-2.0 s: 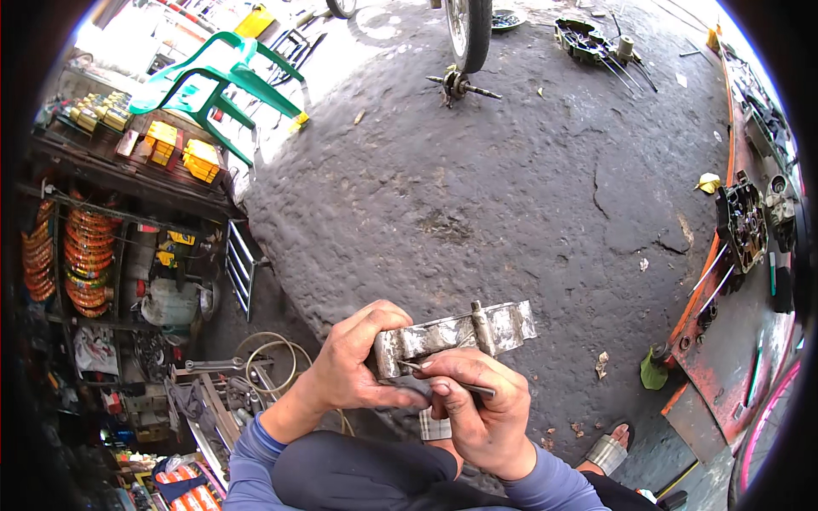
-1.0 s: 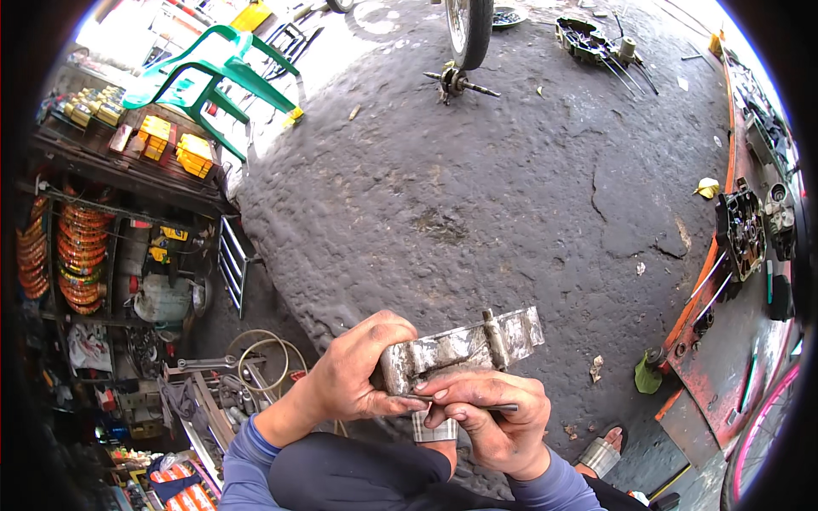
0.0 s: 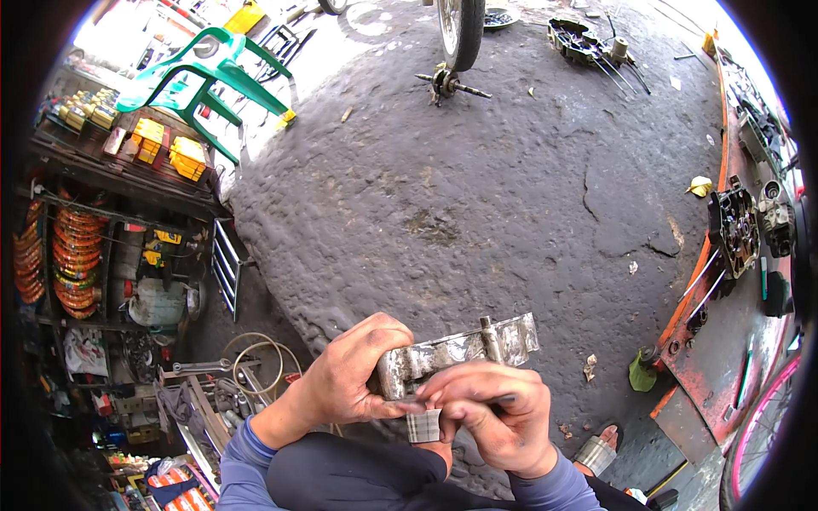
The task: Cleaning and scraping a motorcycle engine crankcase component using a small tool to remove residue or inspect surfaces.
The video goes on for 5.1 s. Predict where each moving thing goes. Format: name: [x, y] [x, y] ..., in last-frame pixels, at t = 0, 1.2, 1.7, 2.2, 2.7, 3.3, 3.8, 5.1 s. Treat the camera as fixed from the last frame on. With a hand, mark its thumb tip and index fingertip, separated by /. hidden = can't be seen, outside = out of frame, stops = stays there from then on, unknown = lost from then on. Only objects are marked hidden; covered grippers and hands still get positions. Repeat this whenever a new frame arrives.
silver metal engine crankcase half: [458, 351] [438, 350] [433, 353] [419, 357] [406, 364] [398, 361] [419, 323] [451, 312]
thin metal scraping tool: [463, 404] [491, 366] [444, 342] hidden hidden hidden hidden hidden
left hand: [423, 415]/[412, 342] [413, 361]/[433, 316] [456, 388]/[437, 331] [458, 405]/[433, 333] [403, 464]/[429, 335] [370, 457]/[425, 330] [336, 367]/[396, 299] [420, 293]/[439, 270]
right hand: [445, 401]/[433, 395] [457, 378]/[448, 357] [468, 341]/[468, 329] [433, 381]/[459, 359] [435, 397]/[445, 376] [441, 388]/[445, 370] [463, 348]/[470, 340] [448, 350]/[473, 354]

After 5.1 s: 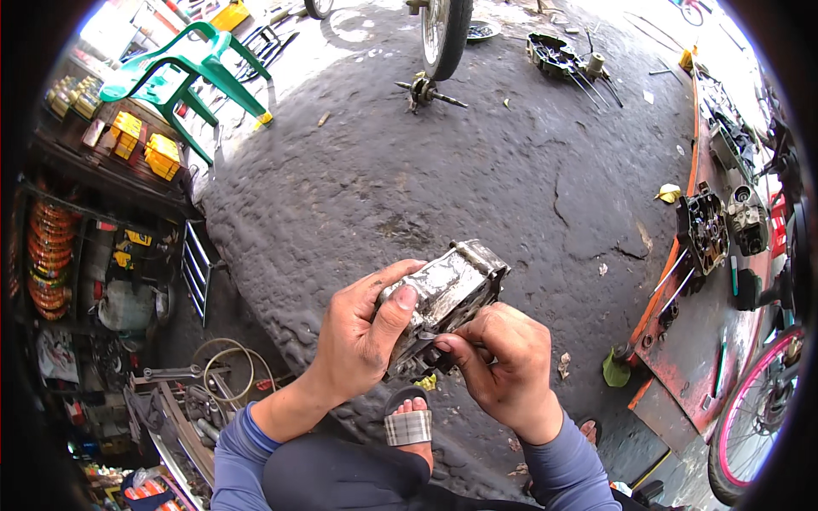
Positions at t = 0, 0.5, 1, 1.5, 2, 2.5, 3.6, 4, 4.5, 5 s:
silver metal engine crankcase half: [438, 304] [435, 310] [448, 334] [452, 359] [437, 367] [421, 372] [455, 303] stops
thin metal scraping tool: hidden hidden hidden [478, 325] [467, 334] hidden hidden [447, 335] [453, 329] [458, 324]
left hand: [410, 284]/[425, 265] [396, 283]/[410, 259] [436, 378]/[436, 303] [445, 394]/[458, 326] [440, 398]/[453, 332] [429, 403]/[445, 337] [451, 359]/[435, 285] [416, 311]/[426, 277] [422, 312]/[429, 278] [411, 308]/[423, 274]
right hand: [436, 341]/[461, 344] [504, 295]/[521, 313] [507, 311]/[536, 318] [481, 346]/[517, 341] [466, 346]/[502, 339] [452, 352]/[484, 343] [455, 331]/[476, 348] [447, 337]/[465, 340] [473, 320]/[489, 321] [459, 333]/[476, 336]

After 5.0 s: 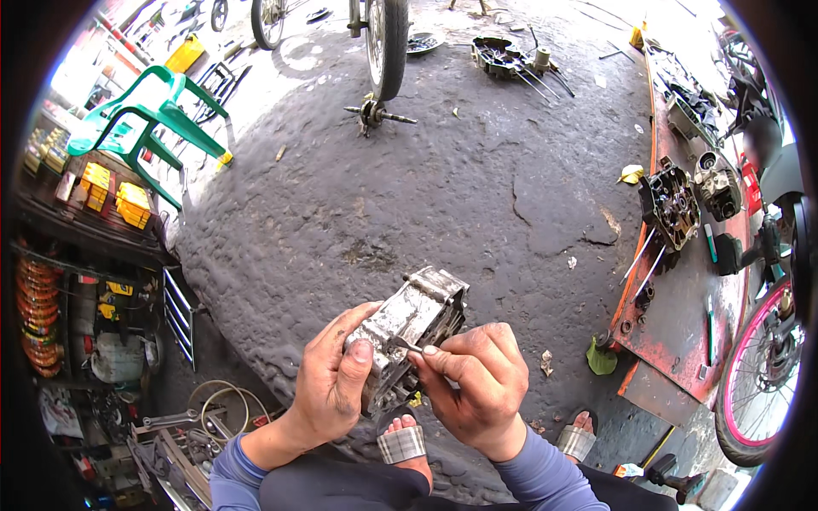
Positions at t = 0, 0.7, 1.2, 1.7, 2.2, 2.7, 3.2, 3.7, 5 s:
silver metal engine crankcase half: [409, 328] [411, 325] [405, 323] [397, 319] [398, 354] [418, 355] [416, 353] [417, 344] [435, 355]
left hand: [364, 340]/[376, 303] [383, 349]/[383, 306] [374, 349]/[375, 306] [357, 336]/[372, 303] [368, 360]/[389, 326] [378, 365]/[396, 330] [380, 363]/[397, 326] [375, 354]/[395, 319] [401, 374]/[425, 333]
right hand: [417, 356]/[430, 358] [416, 343]/[438, 355] [416, 366]/[415, 347] [408, 351]/[410, 340] [435, 369]/[430, 353] [466, 341]/[456, 327] [452, 337]/[467, 330] [461, 307]/[465, 305] [501, 348]/[516, 339]

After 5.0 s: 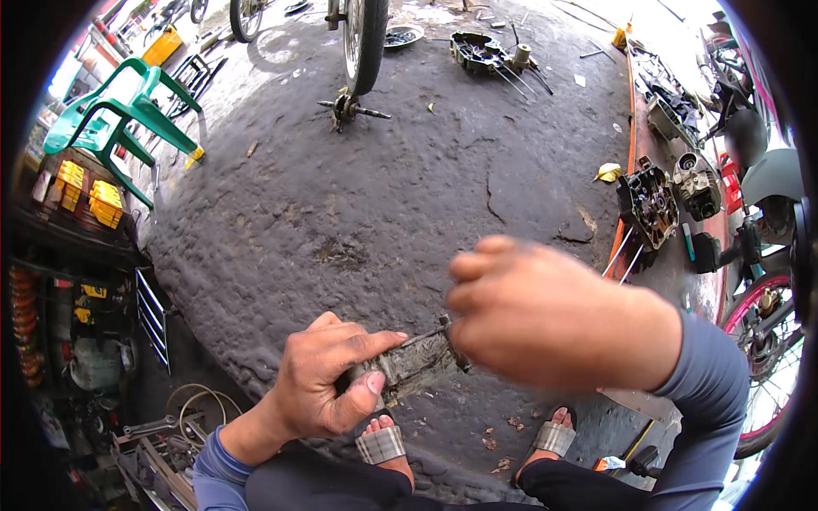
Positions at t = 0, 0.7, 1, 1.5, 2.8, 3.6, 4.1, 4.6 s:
silver metal engine crankcase half: [409, 362] [362, 363] [368, 362] [366, 358] [395, 334] [405, 311] [413, 344] [433, 353]
thin metal scraping tool: hidden [414, 344] hidden hidden [463, 348] [464, 301] [500, 273] [510, 327]
left hand: [375, 382]/[398, 340] [348, 397]/[347, 339] [357, 396]/[355, 337] [355, 392]/[350, 335] [391, 355]/[418, 303] [375, 341]/[396, 273] [395, 363]/[413, 308] [423, 369]/[443, 320]
right hand: [478, 354]/[493, 345] [426, 353]/[413, 337] [438, 350]/[418, 330] [435, 342]/[417, 322] [457, 323]/[459, 306] [451, 299]/[469, 305] [490, 273]/[491, 269] [484, 342]/[484, 335]

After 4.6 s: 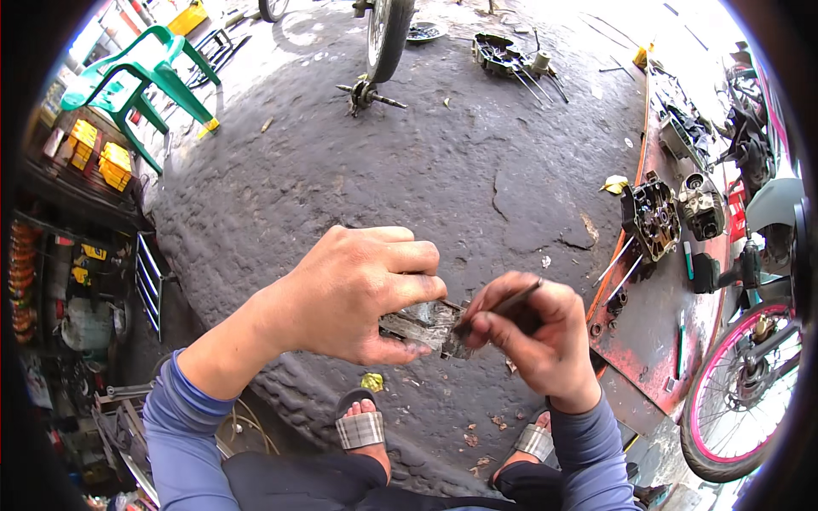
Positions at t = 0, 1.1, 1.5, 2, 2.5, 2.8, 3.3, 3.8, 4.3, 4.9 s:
silver metal engine crankcase half: [422, 327] [415, 324] [415, 326] [425, 336] [430, 333] [434, 334] [436, 332] stops
thin metal scraping tool: [501, 308] [492, 342] [485, 325] [491, 314] [481, 356] [507, 326] [497, 313] [505, 296] [488, 321] [491, 321]
right hand: [474, 320]/[475, 312] [462, 350]/[467, 345] [459, 332]/[462, 327] [469, 330]/[471, 323] [459, 373]/[460, 364] [480, 336]/[481, 331] [478, 325]/[483, 318] [488, 310]/[489, 308] [473, 339]/[479, 336] [476, 338]/[482, 332]

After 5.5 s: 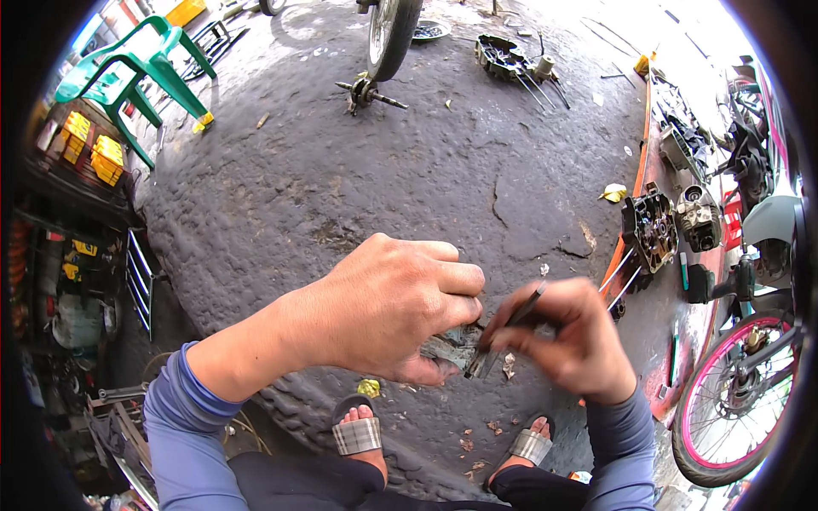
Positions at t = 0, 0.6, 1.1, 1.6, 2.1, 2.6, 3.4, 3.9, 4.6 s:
silver metal engine crankcase half: [450, 349] [439, 335] [440, 330] [435, 331] [436, 333] [436, 325] [437, 311] [444, 312] [331, 355]
thin metal scraping tool: [509, 324] [507, 352] [502, 340] [489, 348] [505, 336] [482, 361] [468, 327] [436, 337] [405, 367]
left hand: [433, 364]/[463, 317] [426, 354]/[449, 304] [435, 357]/[441, 303] [432, 360]/[433, 306] [432, 361]/[433, 307] [425, 357]/[431, 298] [423, 341]/[433, 282] [424, 345]/[434, 288] [294, 382]/[290, 328]
right hand: [499, 338]/[501, 333] [479, 353]/[484, 332] [466, 329]/[483, 330] [457, 344]/[474, 342] [470, 329]/[485, 327] [452, 348]/[468, 346] [453, 336]/[467, 331] [432, 354]/[446, 352] [382, 373]/[384, 366]

